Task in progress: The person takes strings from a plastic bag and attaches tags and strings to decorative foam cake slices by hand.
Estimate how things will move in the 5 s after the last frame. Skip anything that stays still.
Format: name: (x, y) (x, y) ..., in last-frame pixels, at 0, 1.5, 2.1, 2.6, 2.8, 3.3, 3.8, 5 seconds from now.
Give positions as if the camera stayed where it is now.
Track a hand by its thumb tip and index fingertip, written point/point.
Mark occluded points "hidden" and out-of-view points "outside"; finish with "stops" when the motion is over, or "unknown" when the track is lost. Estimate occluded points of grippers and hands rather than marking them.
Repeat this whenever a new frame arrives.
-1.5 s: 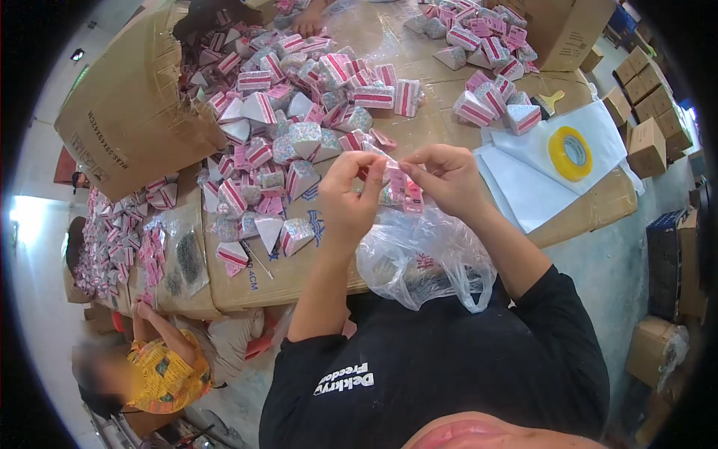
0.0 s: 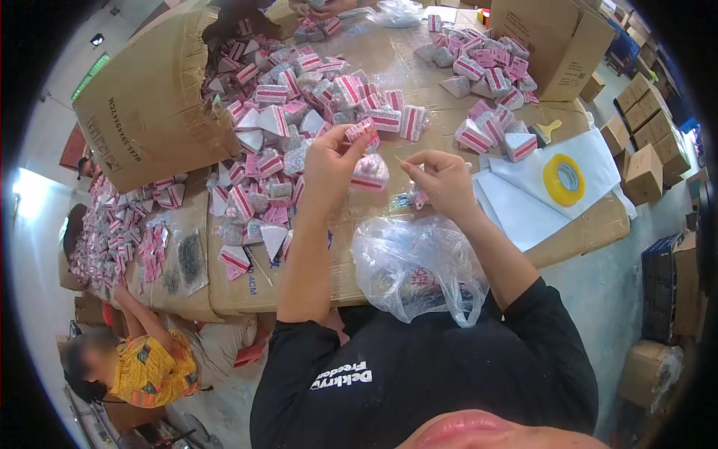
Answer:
bunch of tagged foam cake slices on a string: (420, 196) (414, 191) (396, 200) (398, 198) (398, 199) (399, 205) (396, 206) (410, 201)
wrapped foam cake slice with pink tag: (368, 171) (383, 198) hidden hidden hidden hidden hidden hidden
left hand: (366, 135)/(365, 134) (377, 165)/(380, 165) (381, 168)/(377, 166) (385, 412)/(422, 381) (400, 392)/(393, 362) (384, 403)/(376, 400) (360, 411)/(373, 390) (346, 132)/(343, 128)
right hand: (407, 168)/(409, 167) (393, 178)/(393, 168) (388, 178)/(389, 174) (405, 175)/(406, 177) (408, 177)/(411, 177) (413, 180)/(411, 177) (413, 182)/(409, 177) (420, 170)/(420, 171)

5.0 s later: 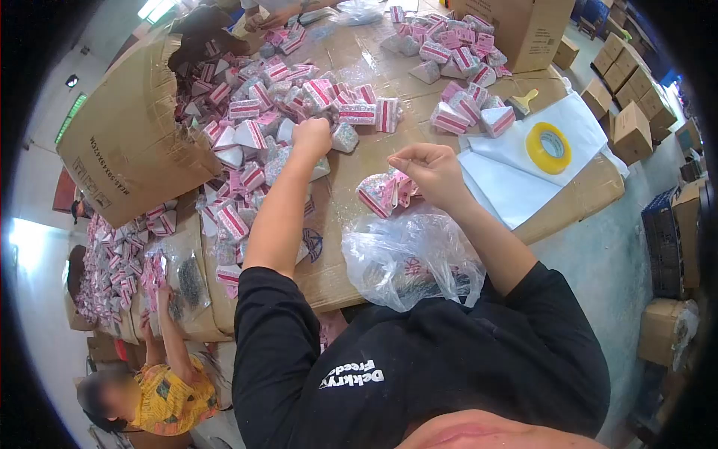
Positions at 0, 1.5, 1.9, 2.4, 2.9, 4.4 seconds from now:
bunch of tagged foam cake slices on a string: (389, 192) (412, 176) (406, 183) (401, 186) (395, 186) (384, 193)
wrapped foam cake slice with pink tag: (343, 137) (365, 156) (379, 189) (369, 193) (368, 193) hidden
left hand: (322, 134)/(318, 132) (372, 185)/(362, 166) (366, 172)/(361, 162) (362, 177)/(354, 169) (347, 170)/(347, 168) (371, 185)/(363, 176)
right hand: (394, 159)/(395, 161) (375, 166)/(369, 159) (373, 170)/(370, 163) (368, 173)/(367, 164) (363, 171)/(359, 160) (358, 163)/(360, 163)

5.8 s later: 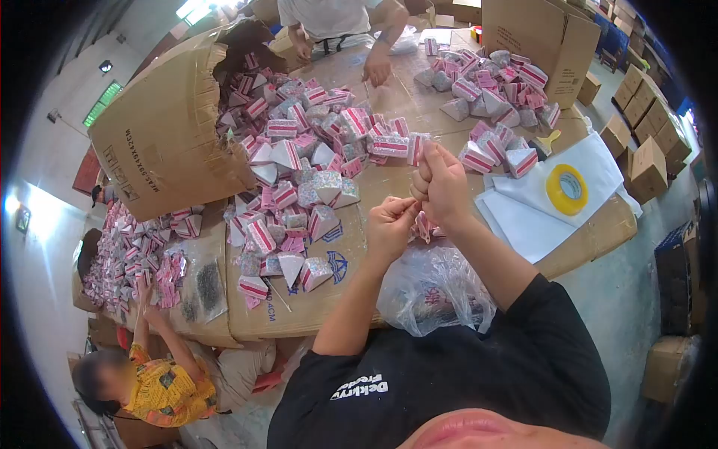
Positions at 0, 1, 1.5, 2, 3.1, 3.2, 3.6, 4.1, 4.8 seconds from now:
bunch of tagged foam cake slices on a string: (424, 224) (439, 218) (438, 225) (438, 223) (410, 222) (409, 223) stops
wrapped foam cake slice with pink tag: hidden hidden hidden hidden hidden hidden (374, 154) (381, 181) (383, 202)
left hand: (416, 206)/(418, 202) (425, 212)/(426, 206) (426, 215)/(427, 207) (427, 213)/(429, 206) (364, 155)/(359, 154) (361, 155)/(358, 153) (361, 141)/(359, 144) (361, 167)/(366, 164) (376, 180)/(379, 176)
right hand: (431, 142)/(424, 159) (448, 191)/(451, 190) (426, 199)/(425, 203) (445, 165)/(438, 169) (411, 196)/(410, 197) (411, 197)/(411, 197) (416, 194)/(413, 195) (405, 195)/(406, 197) (395, 200)/(395, 198)

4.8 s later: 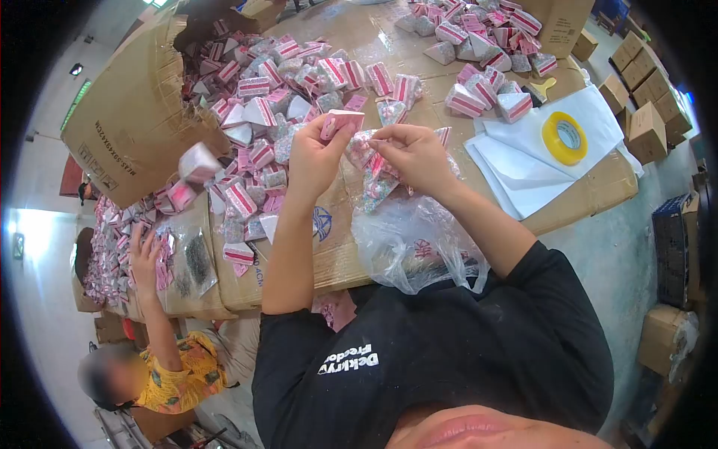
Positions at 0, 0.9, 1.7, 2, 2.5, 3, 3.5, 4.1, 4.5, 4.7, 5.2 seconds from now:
bunch of tagged foam cake slices on a string: (393, 176) (402, 170) (409, 172) (408, 172) (409, 171) (410, 173) (394, 181) (386, 183) (360, 190) (356, 190) (359, 184)
wrapped foam cake slice with pink tag: (360, 149) (352, 139) (348, 149) (351, 150) (346, 157) (346, 156) (350, 158) (349, 156) hidden hidden hidden
left hand: (351, 126)/(354, 121) (334, 115)/(335, 110) (319, 115)/(325, 114) (323, 114)/(329, 116) (320, 119)/(322, 122) (319, 117)/(323, 122) (329, 114)/(339, 123) (339, 169)/(362, 152) (339, 156)/(344, 151) (337, 158)/(342, 155) (321, 146)/(322, 148)
right hand: (374, 146)/(374, 145) (378, 121)/(379, 117) (372, 125)/(372, 120) (373, 128)/(374, 122) (373, 124)/(373, 119) (374, 127)/(374, 121) (361, 142)/(362, 135) (369, 146)/(365, 139) (355, 165)/(349, 155) (352, 167)/(347, 159) (352, 143)/(346, 139)

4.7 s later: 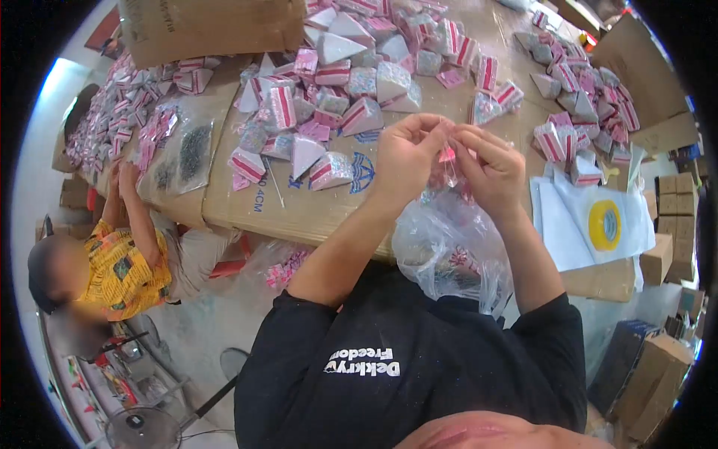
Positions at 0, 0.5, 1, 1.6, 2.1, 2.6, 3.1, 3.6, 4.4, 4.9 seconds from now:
bunch of tagged foam cake slices on a string: (447, 171) (456, 167) (481, 180) (483, 185) (488, 189) (495, 188) (502, 194) (499, 195) (495, 192) (510, 203)
left hand: (446, 125)/(449, 126) (441, 104)/(438, 107) (477, 151)/(480, 148) (487, 136)/(489, 128) (486, 147)/(492, 144) (489, 157)/(491, 153) (494, 165)/(496, 161) (497, 172)/(497, 169) (492, 162)/(497, 159) (482, 153)/(493, 130)
right hand: (457, 145)/(456, 134) (477, 124)/(468, 114) (493, 127)/(488, 116) (502, 128)/(487, 116) (491, 138)/(478, 123) (506, 157)/(503, 143) (512, 167)/(509, 156) (512, 168)/(507, 159) (506, 162)/(505, 157) (556, 125)/(551, 126)

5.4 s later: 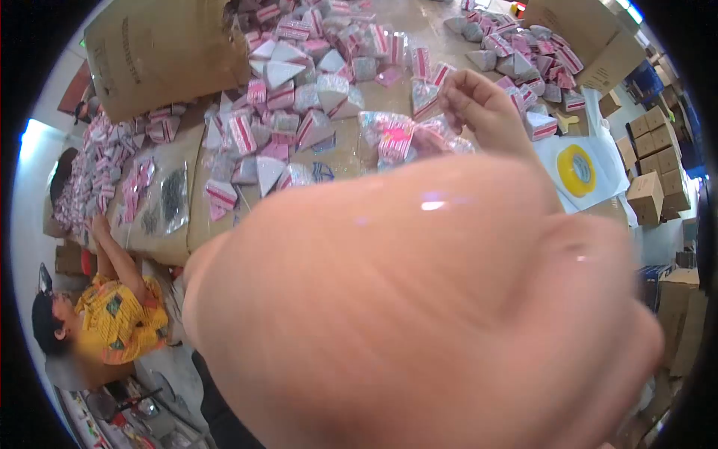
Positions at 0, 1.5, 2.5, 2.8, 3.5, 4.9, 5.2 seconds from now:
bunch of tagged foam cake slices on a string: (413, 139) (422, 149) (416, 152) (445, 156) (423, 157) stops
left hand: (446, 320)/(452, 312) (404, 374)/(407, 345) (417, 345)/(436, 281) (427, 104)/(437, 106) (411, 103)/(426, 100) (412, 113)/(423, 122) (419, 124)/(421, 140)
right hand: (448, 92)/(445, 96) (448, 112)/(445, 114) (446, 105)/(440, 105) (441, 86)/(434, 82) (439, 136)/(436, 130) (436, 131)/(436, 119) (432, 135)/(433, 124)

